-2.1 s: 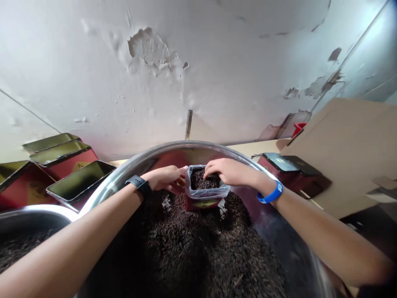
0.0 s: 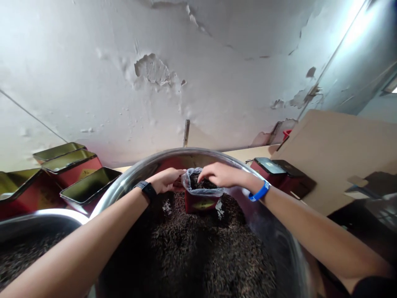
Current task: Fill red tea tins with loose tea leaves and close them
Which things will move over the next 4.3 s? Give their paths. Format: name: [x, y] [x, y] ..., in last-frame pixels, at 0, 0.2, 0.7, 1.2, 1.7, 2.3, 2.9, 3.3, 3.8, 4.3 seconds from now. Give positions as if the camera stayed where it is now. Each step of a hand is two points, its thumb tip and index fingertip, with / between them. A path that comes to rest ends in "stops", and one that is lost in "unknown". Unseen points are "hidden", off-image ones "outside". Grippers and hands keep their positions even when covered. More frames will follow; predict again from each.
clear plastic liner bag: [202, 184] [204, 182] [205, 172] [207, 174] [208, 175] [213, 179] [212, 179] [214, 190] [214, 191] [194, 180]
left hand: [189, 171]/[190, 178] [189, 171]/[189, 174] [189, 158]/[187, 159] [189, 159]/[188, 163] [197, 177]/[204, 158] [215, 175]/[215, 177] [214, 181]/[212, 184] [210, 183]/[211, 184] [208, 189]/[206, 191] [189, 173]/[189, 173]
right hand: [210, 177]/[199, 183] [211, 170]/[209, 170] [216, 164]/[217, 167] [221, 163]/[221, 165] [224, 178]/[216, 175] [208, 165]/[206, 163] [215, 172]/[210, 173] unknown

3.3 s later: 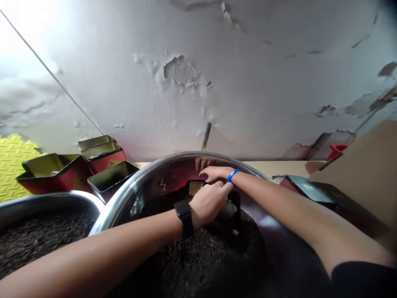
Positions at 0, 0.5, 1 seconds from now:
red tea tin: [228, 212] [228, 212] [206, 210]
clear plastic liner bag: [229, 206] [227, 206] [207, 189]
left hand: [224, 197]/[226, 198] [222, 203]/[219, 205] [202, 180]/[203, 180]

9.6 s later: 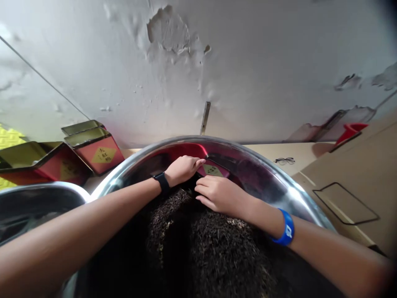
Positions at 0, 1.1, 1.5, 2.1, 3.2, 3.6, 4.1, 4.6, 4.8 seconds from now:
red tea tin: [211, 171] [211, 178] [214, 181] [210, 182] [203, 174] [210, 188] [204, 180] stops
gold metal tin lid: hidden hidden hidden [234, 148] [238, 193] stops
clear plastic liner bag: hidden hidden hidden [209, 183] hidden hidden [205, 166] [211, 159] [210, 158]
left hand: [205, 160]/[200, 168] [202, 167]/[199, 166] [206, 173]/[207, 171] [196, 164]/[200, 166] [205, 164]/[211, 157] [214, 180]/[218, 176] [195, 156]/[200, 156] [203, 154]/[203, 158] [202, 149]/[205, 153]
right hand: [198, 198]/[199, 195] [198, 204]/[191, 186] [207, 210]/[194, 194] [248, 142]/[242, 128] [208, 185]/[204, 184] [201, 187]/[199, 181] [217, 159]/[224, 167] [227, 151]/[220, 151] [215, 165]/[215, 158]

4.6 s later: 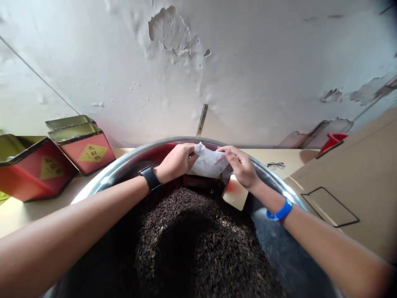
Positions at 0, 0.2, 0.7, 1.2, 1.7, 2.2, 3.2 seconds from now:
left hand: [201, 156]/[201, 160] [201, 150]/[204, 155] [201, 171]/[202, 161] [207, 163]/[209, 162] [215, 185]/[213, 181] [203, 170]/[201, 171] [200, 170]/[198, 157]
right hand: [226, 153]/[218, 153] [213, 167]/[212, 161] [217, 166]/[216, 160] [216, 173]/[209, 175] [231, 157]/[224, 158] [214, 166]/[211, 168] [221, 164]/[218, 166]

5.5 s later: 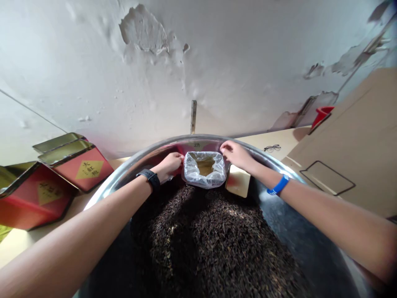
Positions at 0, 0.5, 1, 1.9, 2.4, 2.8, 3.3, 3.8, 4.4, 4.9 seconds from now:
red tea tin: [205, 172] [203, 173] [199, 164] [201, 174] stops
clear plastic liner bag: [205, 169] [203, 171] [197, 159] [201, 172] [201, 172] [202, 170] [200, 172] stops
left hand: [187, 158]/[188, 160] [190, 158]/[197, 151] [186, 157]/[190, 156] stops

